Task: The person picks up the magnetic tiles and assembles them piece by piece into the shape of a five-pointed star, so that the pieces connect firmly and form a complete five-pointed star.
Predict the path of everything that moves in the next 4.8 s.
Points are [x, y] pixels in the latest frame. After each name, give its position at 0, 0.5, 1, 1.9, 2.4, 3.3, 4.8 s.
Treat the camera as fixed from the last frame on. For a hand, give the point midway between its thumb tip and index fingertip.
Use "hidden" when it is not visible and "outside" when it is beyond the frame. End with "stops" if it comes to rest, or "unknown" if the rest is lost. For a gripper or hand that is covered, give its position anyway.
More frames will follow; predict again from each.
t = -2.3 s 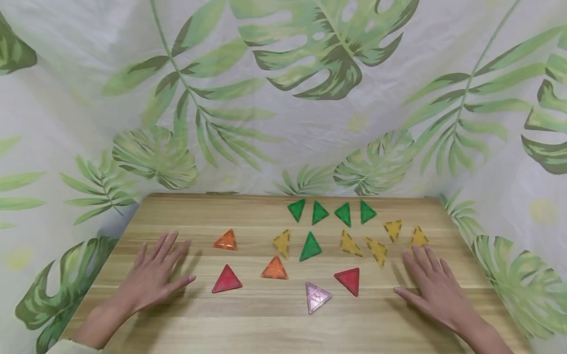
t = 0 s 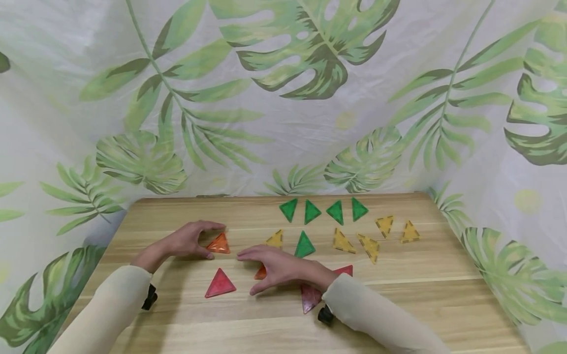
orange triangle tile: [220, 244] [220, 245] [219, 245] [212, 257] [215, 264] [218, 268] [218, 269]
red triangle tile: [220, 285] [220, 285] [220, 285] [236, 266] [239, 261] [234, 267] [234, 266]
left hand: [211, 240] [213, 242] [211, 243] [205, 254] [208, 260] [212, 263] [218, 267]
right hand: [235, 273] [218, 278] [217, 282] [232, 264] [234, 260] [231, 261] [258, 269]

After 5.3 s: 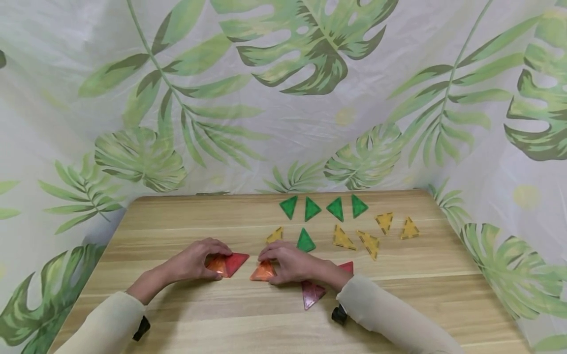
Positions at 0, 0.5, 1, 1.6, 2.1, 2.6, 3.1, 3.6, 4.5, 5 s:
orange triangle tile: [219, 266] [218, 266] [219, 266] [221, 267] [220, 267] [219, 269] [219, 272] [217, 282] [218, 284] [220, 292]
red triangle tile: [235, 263] [235, 263] [234, 262] [236, 263] [237, 263] [233, 264] [231, 264] [229, 266] [227, 268] [222, 272]
orange triangle tile: [263, 272] [254, 269] [247, 270] [247, 274] [246, 275] [247, 269] [246, 266] [245, 262] [244, 261] [237, 260]
light purple triangle tile: [311, 294] [311, 294] [311, 294] [311, 294] [311, 294] [311, 294] [310, 294] [309, 294] [302, 290] [283, 277]
right hand: [253, 270] [244, 266] [237, 266] [248, 267] [276, 275] [293, 288] [299, 290] [299, 291] [295, 289] [277, 279]

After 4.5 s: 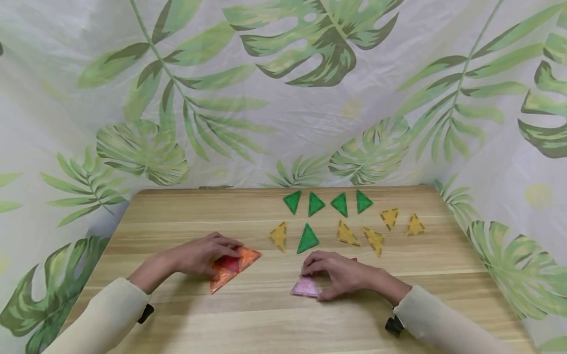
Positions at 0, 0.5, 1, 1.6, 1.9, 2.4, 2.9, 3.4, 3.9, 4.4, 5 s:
orange triangle tile: [221, 279] [223, 287] [231, 291] [239, 292] stops
red triangle tile: [230, 264] [225, 267] [229, 271] [234, 273] stops
light purple triangle tile: [306, 287] [287, 274] [272, 261] [264, 259] [261, 259] stops
red triangle tile: [354, 260] [354, 260] [354, 260] [354, 260] [354, 260] [354, 260] [354, 260] [354, 260] [347, 272] [348, 273] [332, 275]
left hand: [220, 265] [219, 267] [223, 267] [226, 270] [226, 270] [227, 272] [231, 270] stops
right hand: [299, 285] [280, 275] [265, 264] [255, 262] [253, 263] [252, 264] [268, 256] [309, 260] [336, 274] [338, 275] [322, 275]

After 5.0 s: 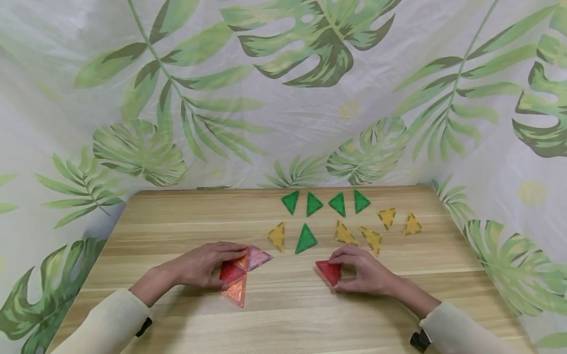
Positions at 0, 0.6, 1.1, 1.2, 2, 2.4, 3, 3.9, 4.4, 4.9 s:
orange triangle tile: [236, 292] [235, 292] [235, 291] [235, 291] [234, 291] [235, 291] [226, 291] [191, 284] [173, 283] [169, 286]
red triangle tile: [231, 273] [231, 272] [231, 272] [231, 272] [231, 272] [231, 273] [222, 273] [186, 267] [168, 266] [167, 265]
orange triangle tile: [242, 260] [242, 260] [242, 260] [242, 260] [241, 260] [241, 260] [233, 260] [198, 252] [182, 252] [179, 252]
light purple triangle tile: [257, 258] [257, 257] [257, 256] [257, 256] [256, 256] [256, 258] [247, 256] [213, 249] [195, 248] [194, 249]
red triangle tile: [330, 272] [297, 277] [275, 282] [272, 282] [258, 286] [253, 288] [244, 287] [208, 279] [191, 278] [189, 279]
left hand: [229, 268] [229, 268] [229, 267] [229, 267] [228, 267] [228, 267] [217, 269] [183, 263] [165, 262] [173, 259]
right hand: [321, 275] [286, 281] [262, 285] [259, 286] [246, 290] [246, 285] [243, 273] [212, 265] [194, 263] [201, 258]

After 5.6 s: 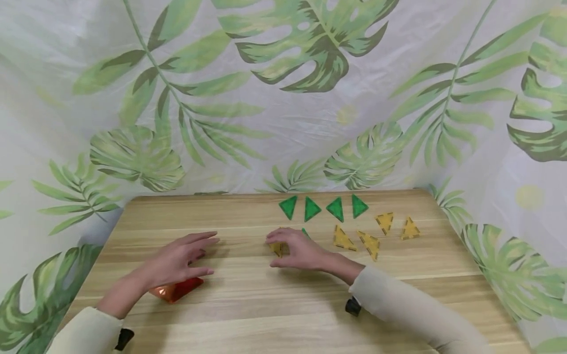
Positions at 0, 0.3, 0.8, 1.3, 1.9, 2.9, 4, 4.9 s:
yellow triangle tile: [276, 249] [276, 249] [276, 249] [276, 249] [275, 242] [272, 248] [263, 247] [242, 248]
green triangle tile: [305, 232] [305, 232] [304, 245] [304, 245] [303, 246] [294, 250] [276, 248] [256, 247]
left hand: [208, 254] [226, 252] [246, 244] [260, 240] [267, 239] [264, 243] [253, 243] [233, 242]
right hand: [258, 252] [281, 246] [290, 242] [291, 241] [291, 241] [282, 245] [266, 245] [247, 244]

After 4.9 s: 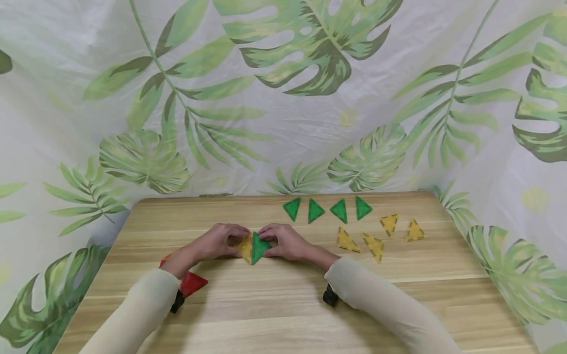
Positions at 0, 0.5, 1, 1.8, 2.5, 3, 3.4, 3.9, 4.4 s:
green triangle tile: [292, 208] [292, 208] [292, 208] [292, 208] [290, 210] [283, 220] [275, 224] [273, 228] [274, 229]
green triangle tile: [315, 210] [315, 210] [315, 210] [314, 211] [313, 213] [308, 221] [299, 226] [290, 228] [289, 228]
left hand: [237, 243] [255, 226] [273, 213] [283, 211] [283, 213] [275, 222] [267, 227] [266, 231] [266, 233]
right hand: [251, 245] [277, 225] [298, 213] [299, 214] [299, 216] [294, 224] [285, 229] [278, 232] [276, 232]

